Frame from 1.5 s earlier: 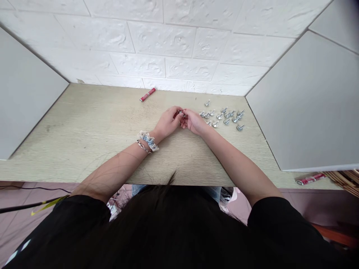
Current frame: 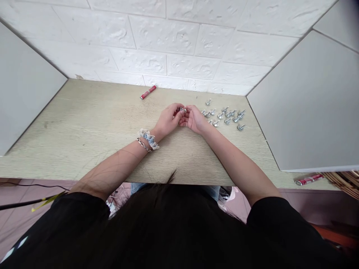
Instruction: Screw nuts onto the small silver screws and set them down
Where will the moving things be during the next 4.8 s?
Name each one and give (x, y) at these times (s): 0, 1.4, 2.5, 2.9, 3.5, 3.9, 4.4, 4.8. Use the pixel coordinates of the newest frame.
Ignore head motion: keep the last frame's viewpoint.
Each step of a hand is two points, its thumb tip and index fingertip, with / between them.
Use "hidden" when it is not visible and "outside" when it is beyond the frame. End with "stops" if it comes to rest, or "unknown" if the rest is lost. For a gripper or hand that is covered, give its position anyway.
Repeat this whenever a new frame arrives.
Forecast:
right hand: (184, 105)/(181, 111) (184, 112)/(185, 109) (184, 100)/(183, 114) (182, 102)/(180, 112) (181, 109)/(182, 110) (182, 105)/(180, 112) (182, 109)/(180, 114) (182, 108)/(183, 111)

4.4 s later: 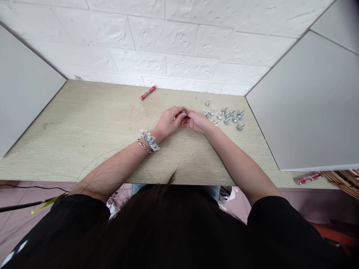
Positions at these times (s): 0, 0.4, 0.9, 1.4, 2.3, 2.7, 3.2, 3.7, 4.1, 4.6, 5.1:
left hand: (184, 113)/(187, 112) (183, 112)/(186, 110) (182, 112)/(185, 108) (182, 109)/(184, 107) (181, 109)/(183, 108) (181, 111)/(186, 109) (182, 112)/(184, 110) (181, 110)/(185, 109) (180, 112)/(186, 107) (181, 115)/(186, 102) (181, 115)/(184, 117)
right hand: (182, 110)/(180, 115) (182, 109)/(183, 112) (186, 100)/(183, 112) (183, 109)/(182, 110) (184, 106)/(181, 112) (182, 104)/(182, 117) (182, 108)/(180, 115) (181, 104)/(180, 114) (180, 106)/(180, 114) (179, 108)/(181, 116) (181, 110)/(181, 113)

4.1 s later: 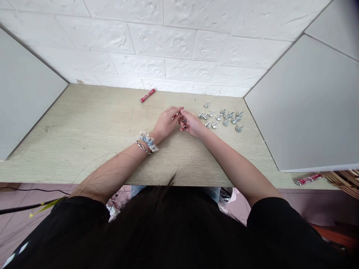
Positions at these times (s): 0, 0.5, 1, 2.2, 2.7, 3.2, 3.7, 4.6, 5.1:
left hand: (179, 114)/(184, 109) (180, 117)/(184, 104) (180, 117)/(183, 119) (174, 117)/(178, 117) (175, 120)/(179, 118) (177, 121)/(179, 118) (177, 121)/(179, 117) (177, 120)/(179, 114) (181, 116)/(181, 107)
right hand: (178, 108)/(179, 116) (178, 110)/(180, 117) (180, 112)/(180, 115) (178, 120)/(176, 115) (182, 119)/(177, 110) (198, 110)/(199, 106) (199, 111)/(202, 108) (196, 110)/(201, 110) (187, 108)/(190, 115)

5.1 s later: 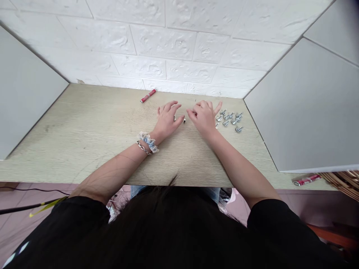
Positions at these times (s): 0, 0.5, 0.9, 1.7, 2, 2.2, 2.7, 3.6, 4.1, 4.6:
left hand: (182, 116)/(182, 107) (186, 122)/(188, 119) (182, 116)/(183, 115) (181, 114)/(181, 114) (182, 114)/(181, 114) (181, 114)/(182, 114) (181, 114)/(182, 113) (181, 112)/(181, 113) (185, 118)/(184, 115) (186, 115)/(184, 123)
right hand: (188, 109)/(190, 116) (184, 111)/(186, 119) (187, 110)/(183, 115) (184, 119)/(180, 114) (185, 118)/(179, 117) (183, 118)/(179, 119) (180, 121)/(178, 121) (185, 115)/(180, 119) (188, 112)/(187, 122) (187, 113)/(186, 125)

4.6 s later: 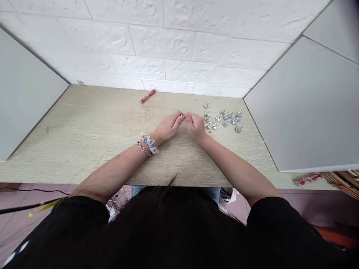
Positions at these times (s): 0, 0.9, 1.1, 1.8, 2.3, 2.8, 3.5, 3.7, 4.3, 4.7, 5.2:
left hand: (185, 115)/(183, 123) (184, 115)/(182, 123) (185, 116)/(186, 115) (185, 115)/(180, 124) (185, 118)/(187, 112) (183, 117)/(186, 113) (182, 116)/(187, 112) (183, 115)/(186, 110) (183, 116)/(178, 116) (184, 117)/(180, 118) (183, 115)/(180, 118)
right hand: (186, 113)/(185, 124) (186, 112)/(184, 122) (188, 110)/(184, 123) (185, 111)/(183, 123) (186, 108)/(186, 120) (184, 109)/(186, 120) (182, 111)/(182, 118) (183, 109)/(182, 119) (178, 107)/(181, 117) (179, 112)/(183, 113) (183, 104)/(181, 118)

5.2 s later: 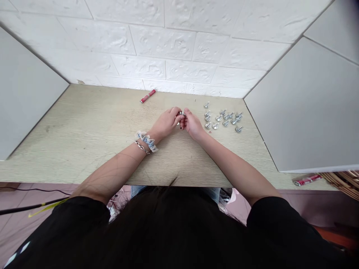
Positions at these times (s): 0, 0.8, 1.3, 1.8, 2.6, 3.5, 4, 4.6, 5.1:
right hand: (183, 104)/(181, 118) (180, 110)/(181, 114) (181, 106)/(180, 115) (179, 109)/(178, 115) (179, 110)/(180, 114) (181, 116)/(181, 113) (179, 107)/(178, 115) stops

